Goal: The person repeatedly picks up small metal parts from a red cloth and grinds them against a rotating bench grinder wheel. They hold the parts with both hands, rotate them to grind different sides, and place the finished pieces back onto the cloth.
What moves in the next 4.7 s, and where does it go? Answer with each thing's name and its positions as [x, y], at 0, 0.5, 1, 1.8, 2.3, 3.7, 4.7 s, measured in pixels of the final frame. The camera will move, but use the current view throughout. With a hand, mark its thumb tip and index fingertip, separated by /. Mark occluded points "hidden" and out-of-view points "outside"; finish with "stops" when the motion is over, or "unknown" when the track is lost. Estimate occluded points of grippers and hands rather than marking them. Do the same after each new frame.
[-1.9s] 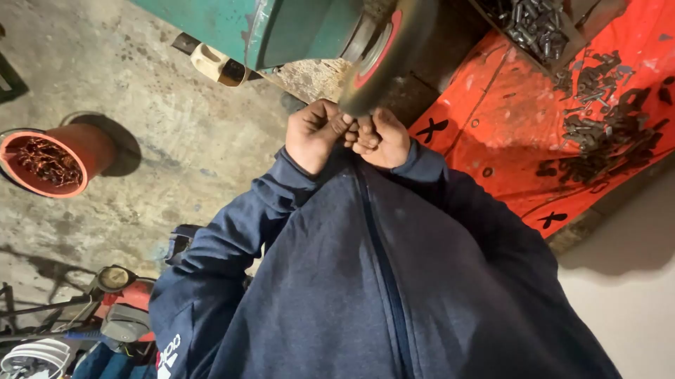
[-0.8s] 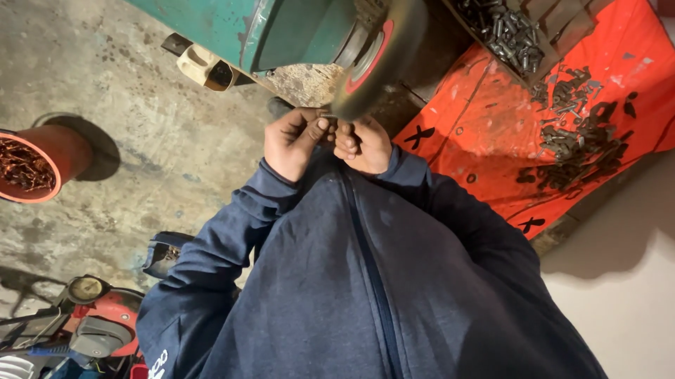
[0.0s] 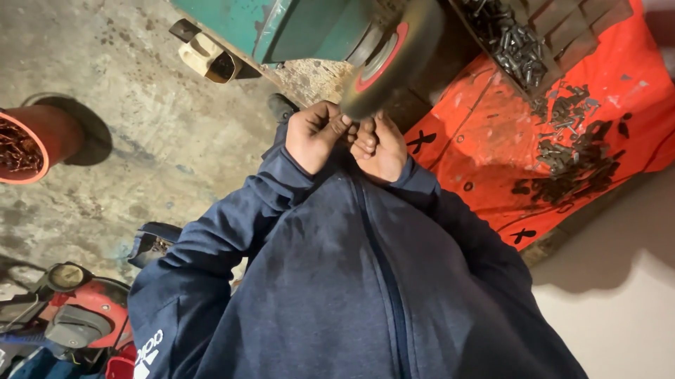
left hand: [345, 117]/[347, 124] [335, 116]/[338, 123] [342, 118]/[344, 123] [331, 123]/[337, 122] [333, 120]/[337, 121] [340, 117]/[341, 125] [334, 123]/[335, 127]
right hand: [382, 112]/[374, 127] [373, 114]/[362, 129] [378, 115]/[364, 128] [364, 125]/[356, 127] [368, 119]/[357, 138] [372, 116]/[365, 131] [366, 121]/[355, 141]

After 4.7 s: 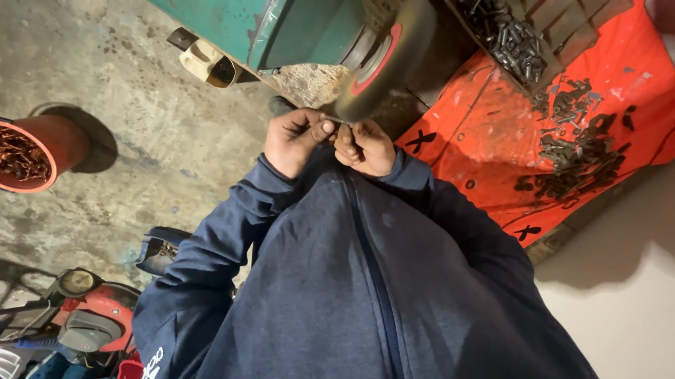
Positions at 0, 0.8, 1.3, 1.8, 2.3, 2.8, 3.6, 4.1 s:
long steel bolt: [337, 120] [349, 127] [343, 123] [356, 124] stops
left hand: [328, 125]/[329, 129] [344, 124]/[342, 131] [333, 124]/[334, 124] [346, 126]/[345, 130] [342, 127]/[342, 120] [344, 124]/[347, 123] stops
right hand: [359, 122]/[350, 142] [376, 120]/[368, 139] [362, 123]/[357, 137] [377, 122]/[365, 141] [351, 131]/[355, 124] [353, 127]/[354, 136] [364, 117]/[361, 140] [351, 127]/[357, 120]

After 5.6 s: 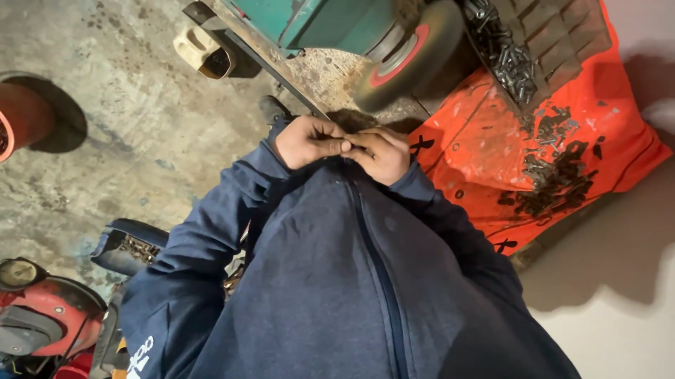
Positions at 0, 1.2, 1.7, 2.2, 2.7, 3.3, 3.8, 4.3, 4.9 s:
long steel bolt: [351, 144] [353, 124] [352, 125] [351, 124] [354, 126] [353, 127] [353, 128] [352, 126] [352, 122]
left hand: [346, 147]/[346, 149] [351, 125]/[350, 128] [349, 127]/[345, 126] [348, 128]/[344, 120] [350, 127]/[347, 127] [348, 127]/[346, 125] [348, 125]/[347, 126] [348, 124]/[348, 127] [347, 124]/[345, 121]
right hand: [345, 150]/[353, 135] [359, 125]/[368, 122] [359, 127]/[363, 125] [358, 130]/[360, 130] [360, 127]/[361, 135] [358, 127]/[357, 137] [361, 124]/[356, 135] stops

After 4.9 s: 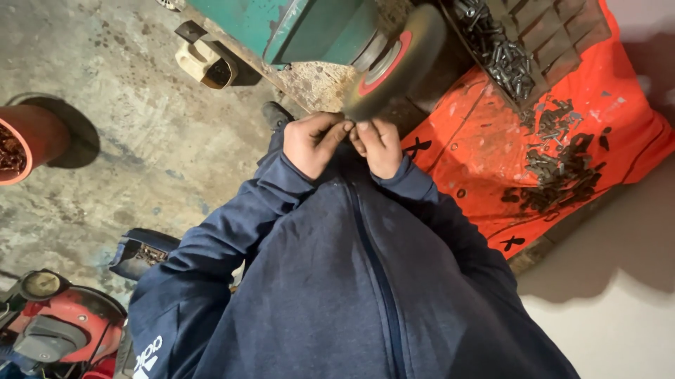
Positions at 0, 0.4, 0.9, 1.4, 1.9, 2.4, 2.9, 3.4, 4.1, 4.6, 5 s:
long steel bolt: [352, 123] [355, 121] [358, 123] [359, 125] [333, 149] [282, 107] hidden hidden hidden hidden hidden
short dark bolt: hidden hidden hidden hidden hidden hidden hidden hidden hidden [516, 126] [427, 139]
left hand: [347, 126]/[344, 123] [347, 124]/[346, 118] [350, 127]/[347, 126] [351, 129]/[350, 125] [325, 149]/[325, 144] [283, 106]/[287, 110] [279, 117]/[273, 119] [272, 140]/[267, 150] [357, 174]/[341, 170] [369, 173]/[361, 168] [411, 146]/[417, 126]
right hand: [362, 122]/[355, 136] [358, 121]/[347, 123] [356, 125]/[349, 131] [362, 124]/[350, 137] [333, 149]/[328, 150] [386, 140]/[385, 145] [395, 141]/[392, 144] [414, 141]/[412, 138] [512, 133]/[529, 120] [517, 134]/[522, 128] [424, 146]/[436, 135]

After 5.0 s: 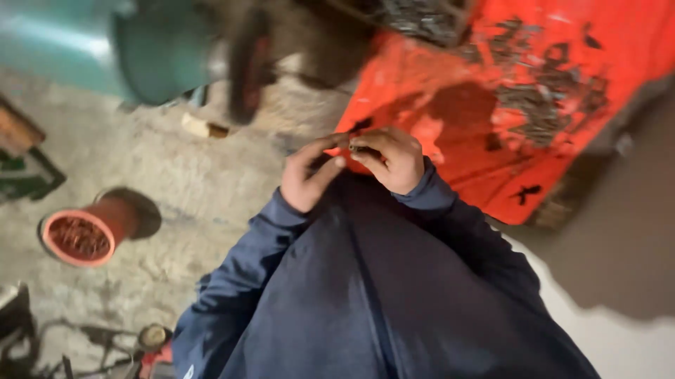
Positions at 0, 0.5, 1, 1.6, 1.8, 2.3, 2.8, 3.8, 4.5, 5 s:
short dark bolt: [352, 146] [296, 150] [289, 141] [289, 137] [289, 135] [295, 135] [300, 134] [294, 135] [287, 135] [296, 134]
left hand: [339, 159]/[339, 136] [289, 153]/[301, 150] [285, 148]/[293, 142] [293, 142]/[299, 138] [293, 141]/[296, 136] [289, 137]/[289, 135] [292, 138]/[293, 137] [290, 141]/[287, 139] stops
right hand: [355, 152]/[358, 139] [295, 154]/[295, 137] [290, 146]/[292, 136] [292, 137]/[287, 129] [290, 134]/[288, 127] [299, 133]/[306, 142] [310, 125]/[309, 138] [306, 125]/[322, 140] [291, 133]/[287, 123] [310, 127]/[307, 140]

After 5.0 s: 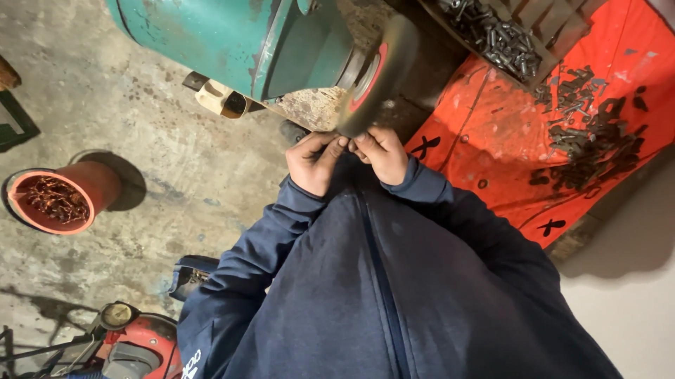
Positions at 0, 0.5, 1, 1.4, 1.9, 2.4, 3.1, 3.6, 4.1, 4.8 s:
short dark bolt: [347, 138] [349, 138] [350, 137] [343, 149] [349, 152] [346, 137] [350, 136] [348, 148] [350, 135] [347, 137]
left hand: [343, 140]/[342, 136] [341, 144]/[341, 136] [342, 146]/[342, 139] [335, 155]/[335, 148] [336, 158]/[334, 146] [337, 142]/[338, 136] [341, 138]/[340, 136] [336, 152]/[337, 148] [341, 140]/[343, 134] [340, 139]/[342, 138]
right hand: [360, 134]/[351, 146] [358, 135]/[356, 150] [360, 133]/[352, 149] [345, 151]/[338, 152] [359, 148]/[353, 157] [365, 134]/[357, 145] [368, 135]/[357, 143] [359, 146]/[354, 144] [365, 135]/[355, 138] [365, 136]/[358, 146]

